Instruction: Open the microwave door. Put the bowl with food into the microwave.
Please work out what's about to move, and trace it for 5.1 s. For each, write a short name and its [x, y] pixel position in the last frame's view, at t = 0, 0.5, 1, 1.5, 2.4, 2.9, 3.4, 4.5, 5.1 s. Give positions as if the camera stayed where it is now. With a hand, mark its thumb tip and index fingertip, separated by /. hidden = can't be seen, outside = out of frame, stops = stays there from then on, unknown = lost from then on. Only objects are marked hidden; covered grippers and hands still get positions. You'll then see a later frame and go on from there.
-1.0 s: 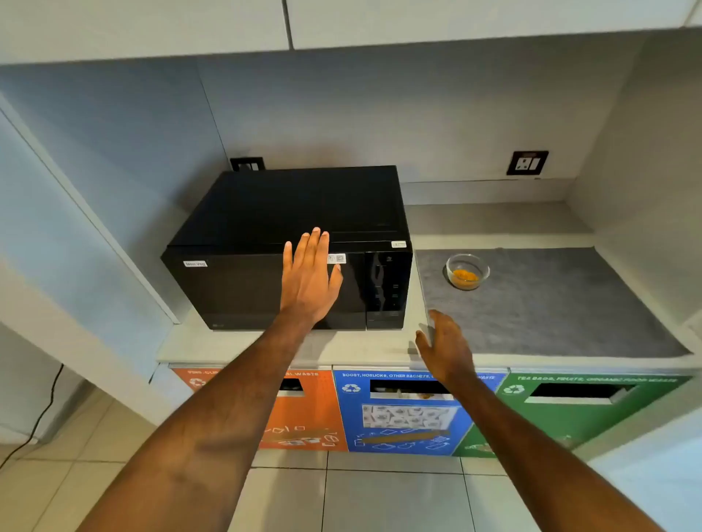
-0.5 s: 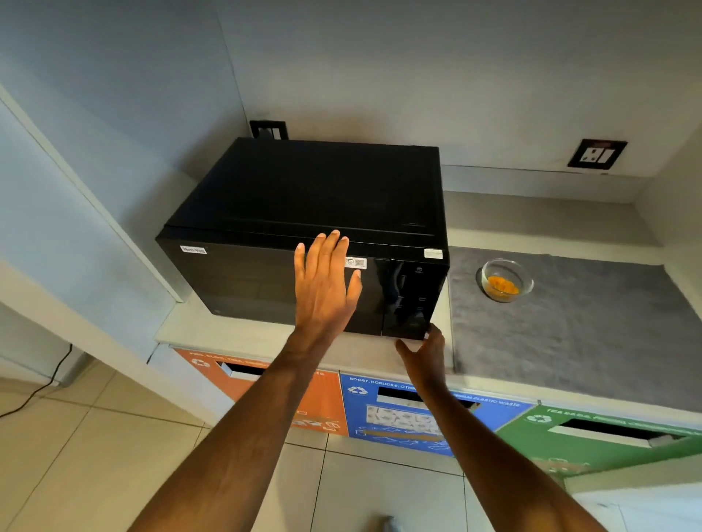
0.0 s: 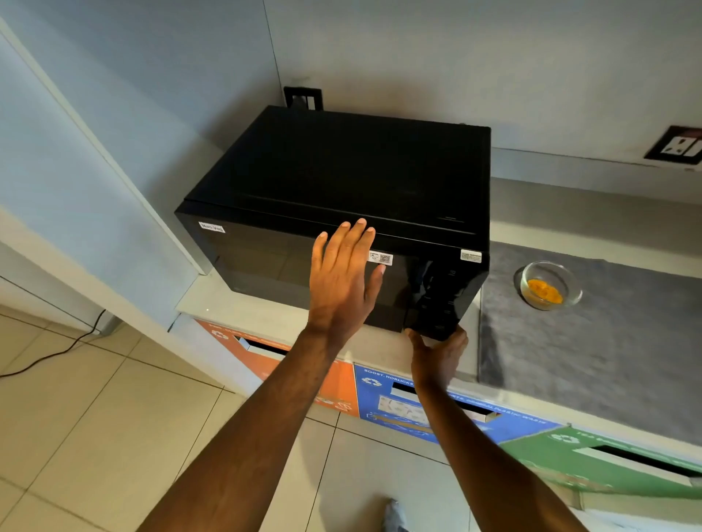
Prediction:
black microwave door: [302, 272] [301, 277] [267, 331] [169, 369] [183, 312] stops
small glass bowl with orange food: [548, 286] [548, 286] [548, 286] [548, 286] [548, 286] [548, 286] [555, 283] [519, 360] [359, 359]
left hand: [379, 262]/[365, 229] [372, 273]/[364, 240] [314, 302]/[312, 312] [219, 348]/[186, 315] [364, 374]/[355, 348] [522, 340]/[509, 332] [543, 286]/[533, 276] [493, 359]/[489, 334] [338, 358]/[334, 344]
right hand: [410, 332]/[449, 326] [416, 333]/[462, 310] [430, 283]/[446, 247] [421, 296]/[444, 253] [470, 358]/[488, 331] [566, 345]/[566, 341] [578, 292]/[574, 289] [537, 373]/[532, 383] [380, 363]/[382, 366]

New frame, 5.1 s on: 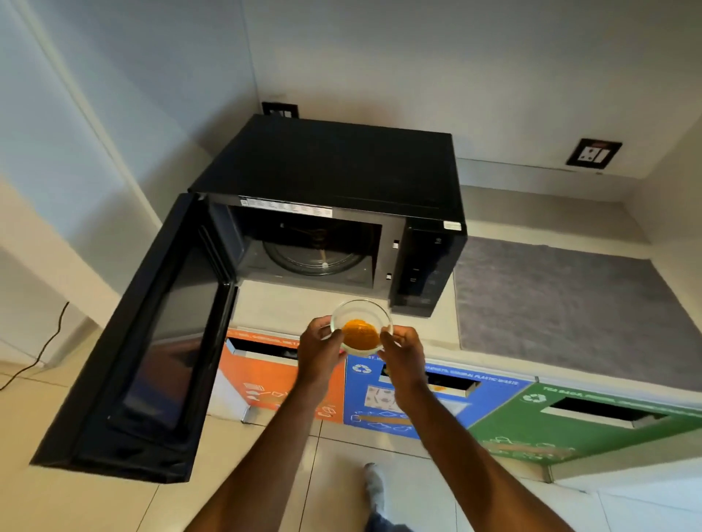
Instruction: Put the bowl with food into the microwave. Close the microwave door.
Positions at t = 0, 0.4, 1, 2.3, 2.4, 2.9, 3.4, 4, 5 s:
black microwave door: [157, 338] [157, 338] [157, 338] [157, 338] [157, 338] [163, 322] [203, 324] [292, 270] [292, 258]
small glass bowl with orange food: [361, 327] [321, 275] [316, 239] [316, 228] [316, 228] [316, 228] [316, 228] [316, 228] hidden
left hand: [341, 330]/[335, 319] [301, 279]/[300, 271] [301, 237]/[302, 232] [277, 274]/[267, 266] [272, 285]/[262, 275] [233, 296]/[206, 265] [250, 305]/[206, 272] [362, 255]/[337, 234] [368, 231]/[353, 205]
right hand: [380, 329]/[381, 334] [338, 280]/[338, 275] [332, 243]/[330, 237] [333, 277]/[343, 268] [338, 288]/[347, 279] [395, 261]/[398, 247] [413, 253]/[428, 222] [417, 249]/[428, 221] [402, 241]/[426, 225]

